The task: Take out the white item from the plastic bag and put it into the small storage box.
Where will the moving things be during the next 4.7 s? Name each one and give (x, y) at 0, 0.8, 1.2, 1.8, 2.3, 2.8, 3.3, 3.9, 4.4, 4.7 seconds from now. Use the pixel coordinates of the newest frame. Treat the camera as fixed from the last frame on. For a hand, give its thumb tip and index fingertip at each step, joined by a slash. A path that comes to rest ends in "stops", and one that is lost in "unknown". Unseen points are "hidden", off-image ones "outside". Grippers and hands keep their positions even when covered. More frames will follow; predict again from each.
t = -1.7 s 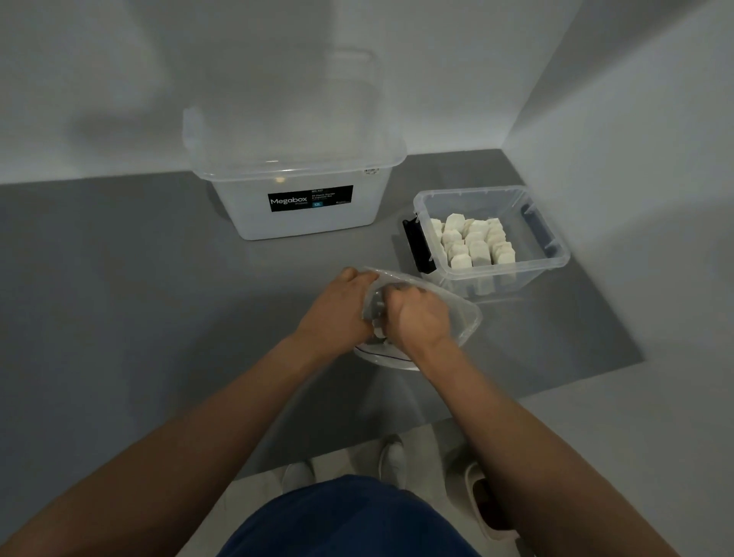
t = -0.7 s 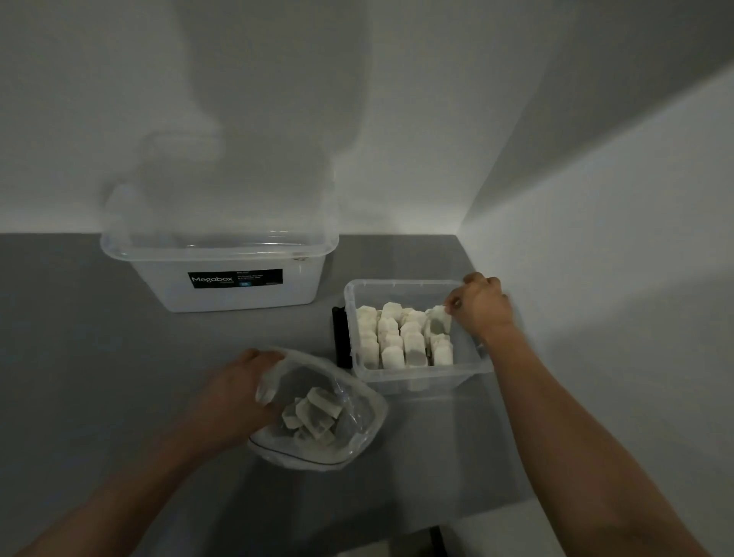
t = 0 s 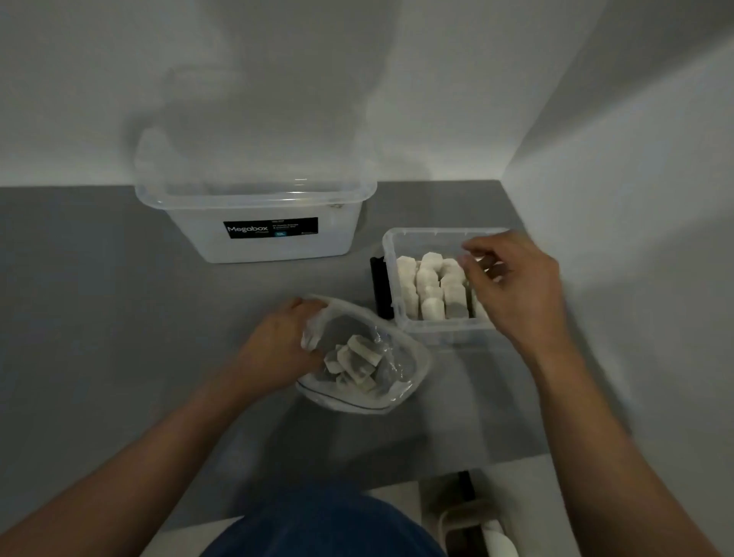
clear plastic zip bag: (362, 356) (355, 369) (351, 366) (356, 361) (356, 355) (360, 354) (350, 366) (350, 366) (357, 363) (358, 361)
white tea bag: hidden hidden (365, 342) (496, 259) (480, 276) (482, 275) stops
white tea bag: hidden hidden hidden hidden hidden hidden hidden (352, 369) (428, 253) (420, 273)
left hand: (321, 356)/(325, 305) (314, 375)/(325, 339) (320, 368)/(326, 315) (317, 358)/(322, 311) (324, 352)/(323, 305) (321, 353)/(325, 304) (308, 370)/(319, 323) (321, 359)/(330, 320) (321, 360)/(324, 311) (325, 360)/(322, 313)
right hand: (467, 259)/(467, 248) (358, 349)/(364, 343) (383, 339)/(373, 331) (511, 253)/(508, 253) (499, 263)/(494, 259) (453, 285)/(455, 273) (340, 351)/(343, 351) (360, 361)/(356, 351) (450, 252)/(448, 252) (434, 255)/(426, 259)

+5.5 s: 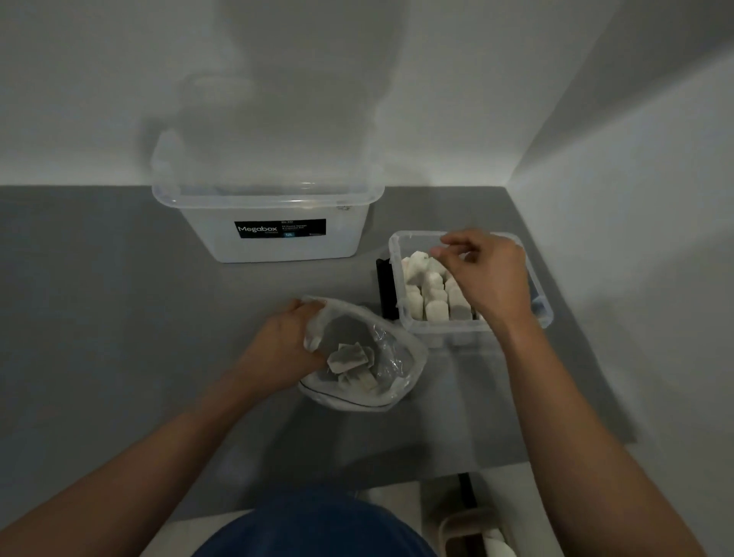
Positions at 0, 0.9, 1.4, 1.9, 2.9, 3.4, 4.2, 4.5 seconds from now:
clear plastic zip bag: (362, 355) (345, 373) (356, 367) (354, 354) (336, 362) (335, 363) (337, 361) (345, 358)
white tea bag: (347, 358) (331, 368) (438, 256) (414, 271) stops
white tea bag: hidden hidden hidden (347, 368) (338, 367) (337, 371) (340, 368) (363, 323)
left hand: (324, 357)/(325, 305) (303, 367)/(315, 326) (313, 364)/(327, 323) (317, 361)/(316, 308) (305, 372)/(314, 327) (308, 370)/(311, 324) (312, 364)/(313, 314) (313, 363)/(304, 304)
right hand: (437, 246)/(443, 239) (336, 366)/(341, 365) (454, 248)/(450, 247) (424, 259)/(419, 262) (344, 363)/(351, 371) (342, 366)/(341, 361) (350, 358)/(347, 356) (376, 315)/(373, 310)

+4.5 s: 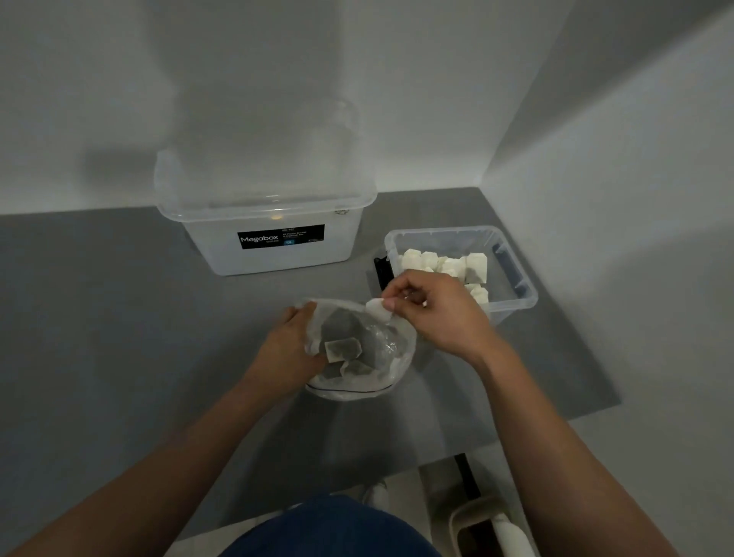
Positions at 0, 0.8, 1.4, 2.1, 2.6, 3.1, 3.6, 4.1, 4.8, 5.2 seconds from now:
clear plastic zip bag: (359, 349) (357, 346) (364, 346) (356, 359) (357, 362) (370, 367) (374, 353) (369, 350) (362, 351) (359, 357)
white tea bag: (378, 310) (414, 272) (413, 268) (413, 268) (413, 268) (413, 268) hidden hidden hidden hidden
white tea bag: (357, 370) (357, 370) (357, 370) (350, 375) (351, 351) (353, 340) (423, 274) (414, 288) (411, 280) (411, 280)
left hand: (330, 356)/(314, 302) (335, 348)/(313, 303) (330, 354)/(316, 300) (337, 370)/(324, 322) (346, 376)/(339, 342) (360, 370)/(348, 340) (356, 346)/(336, 315) (353, 343)/(332, 312) (329, 351)/(328, 315) (326, 367)/(333, 333)
right hand: (388, 303)/(386, 299) (421, 265)/(418, 269) (422, 268)/(425, 263) (351, 375)/(351, 372) (363, 353)/(359, 343) (372, 330)/(367, 328) (442, 259)/(435, 264) (421, 272)/(420, 277) (370, 346)/(363, 349) (355, 366)/(352, 358)

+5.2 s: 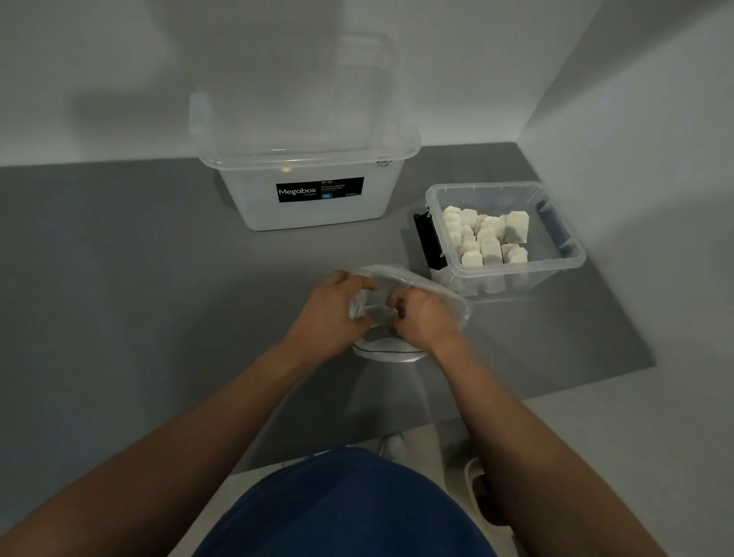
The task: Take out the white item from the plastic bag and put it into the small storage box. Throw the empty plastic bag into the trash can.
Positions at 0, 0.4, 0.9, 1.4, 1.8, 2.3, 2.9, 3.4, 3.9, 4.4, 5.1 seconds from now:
small clear storage box with black latches: (502, 237) (502, 237) (502, 237) (502, 237) (502, 237) (502, 237) (502, 237) (505, 235) (485, 198) (467, 155) (459, 142)
white tea bag: (380, 315) (390, 303) (386, 304) (391, 307) (483, 207) (461, 248) stops
left hand: (368, 323)/(374, 289) (361, 321)/(368, 286) (378, 315)/(374, 307) (381, 310)/(376, 295) (381, 298)/(373, 274) (378, 296)/(362, 275) (389, 278)/(366, 261) (490, 271)/(446, 220) (465, 223)/(442, 187) (448, 165)/(417, 142) (449, 150)/(413, 131)
right hand: (392, 323)/(388, 315) (411, 302)/(406, 295) (397, 297)/(389, 284) (403, 298)/(398, 298) (508, 197)/(501, 196) (471, 234)/(465, 239) (522, 212)/(520, 212) (552, 271)/(568, 232) (527, 224)/(538, 196) (508, 163)/(519, 140) (497, 156)/(517, 128)

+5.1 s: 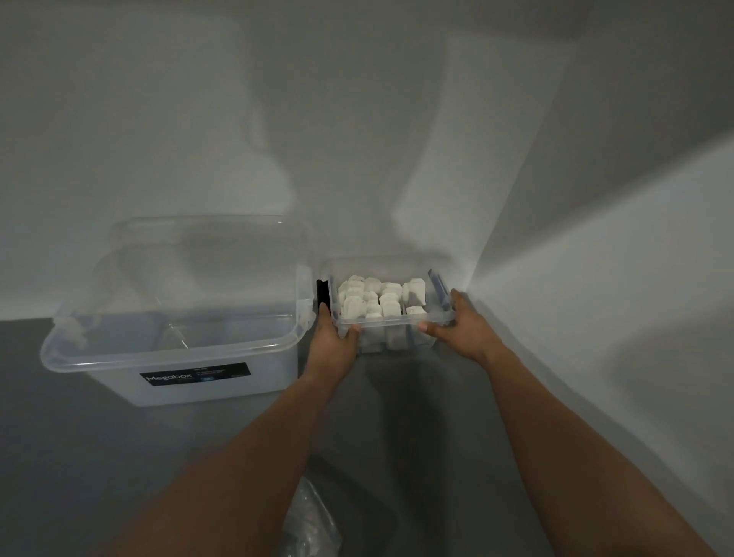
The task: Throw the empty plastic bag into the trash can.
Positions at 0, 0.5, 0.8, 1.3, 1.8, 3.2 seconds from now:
clear plastic zip bag: (300, 523) (300, 523) (300, 523) (261, 508) (270, 552) outside
left hand: (357, 325)/(324, 301) (249, 471)/(252, 428) outside/(164, 472) outside/(201, 539) outside outside
right hand: (418, 326)/(447, 292) outside/(383, 474) outside/(289, 545) outside outside outside

